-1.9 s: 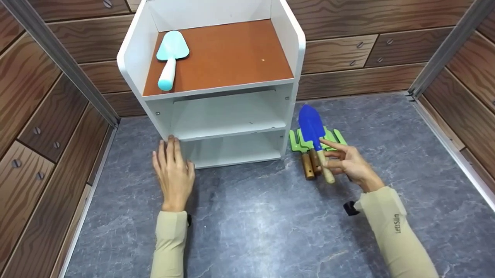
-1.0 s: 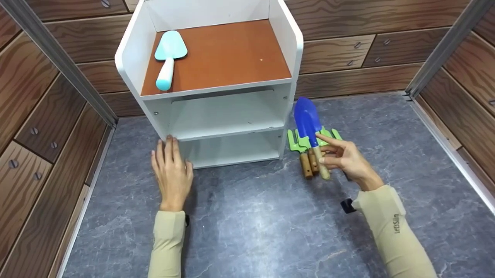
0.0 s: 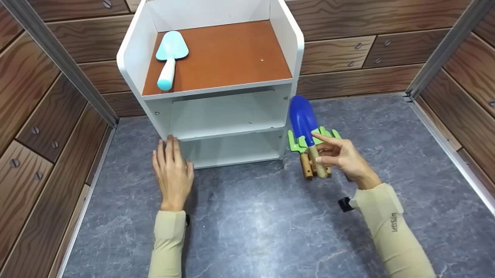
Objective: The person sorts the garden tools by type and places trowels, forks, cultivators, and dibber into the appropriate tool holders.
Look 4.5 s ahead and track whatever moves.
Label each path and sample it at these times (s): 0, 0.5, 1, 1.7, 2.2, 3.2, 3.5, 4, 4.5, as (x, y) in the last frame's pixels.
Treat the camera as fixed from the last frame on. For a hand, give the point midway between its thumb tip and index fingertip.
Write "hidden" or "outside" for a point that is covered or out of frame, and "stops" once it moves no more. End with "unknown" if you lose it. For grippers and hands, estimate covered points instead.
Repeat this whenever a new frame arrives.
blue trowel with pale wooden handle: (307, 132) (302, 129) (296, 124) (288, 117) (282, 111) (266, 107) (261, 107) (252, 101) (245, 91)
right hand: (319, 151) (315, 147) (308, 140) (301, 135) (295, 129) (282, 126) (278, 125) (269, 120) (261, 110)

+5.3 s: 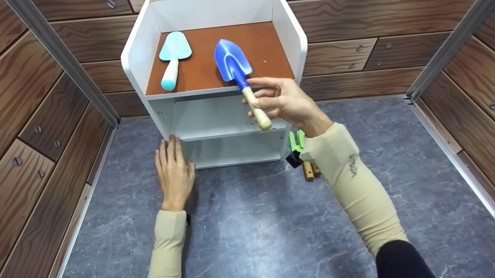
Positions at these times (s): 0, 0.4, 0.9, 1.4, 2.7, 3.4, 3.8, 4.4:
blue trowel with pale wooden handle: (240, 78) (235, 68) (230, 65) (226, 61) (215, 53) stops
right hand: (256, 98) (251, 86) (244, 79) (237, 74) (223, 70) (226, 66) (228, 67) (231, 71)

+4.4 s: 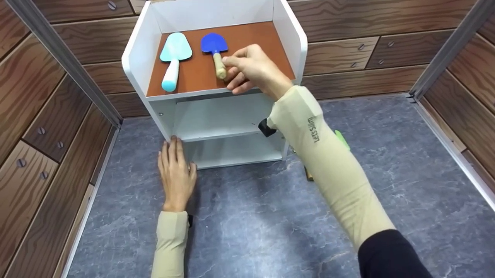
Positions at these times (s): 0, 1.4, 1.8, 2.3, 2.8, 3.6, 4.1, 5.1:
right hand: (231, 71) (274, 98) (284, 104) (298, 113) (310, 118) (321, 128) (327, 136) (325, 146)

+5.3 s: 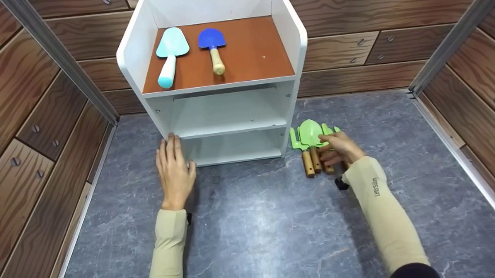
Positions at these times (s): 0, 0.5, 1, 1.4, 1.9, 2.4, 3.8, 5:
green trowel with brown wooden handle: (312, 144) (312, 144) (311, 143) (311, 143) (311, 144) (309, 144) (316, 137) (318, 132)
right hand: (325, 144) (319, 148) (317, 157) (319, 156) (318, 152) (319, 152) (326, 148) (327, 143)

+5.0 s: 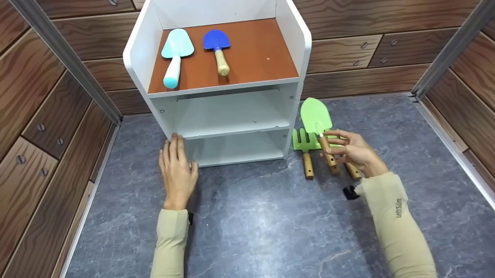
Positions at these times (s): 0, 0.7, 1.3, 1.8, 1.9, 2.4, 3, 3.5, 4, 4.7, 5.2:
green trowel with brown wooden handle: (321, 134) (323, 133) (322, 132) (322, 131) (321, 131) (316, 130) (310, 133) (304, 128) (298, 124) (291, 115) (284, 103)
right hand: (329, 145) (330, 146) (330, 146) (329, 145) (329, 144) (326, 144) (321, 147) (315, 142) (310, 138) (304, 131) (298, 119)

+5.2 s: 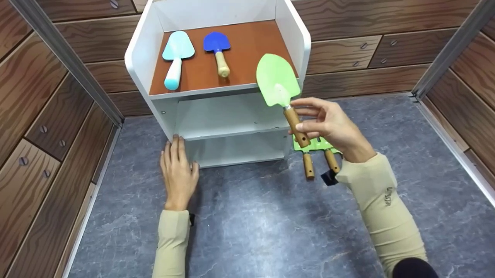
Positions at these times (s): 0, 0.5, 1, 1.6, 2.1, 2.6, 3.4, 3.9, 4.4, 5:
green trowel with brown wooden handle: (285, 103) (280, 90) (272, 75) (265, 63) (252, 54) (250, 49) (247, 49) (250, 48) (251, 48) (255, 46)
right hand: (299, 119) (294, 105) (285, 92) (278, 78) (263, 68) (256, 61) (256, 57) (263, 55) (269, 52) (269, 51)

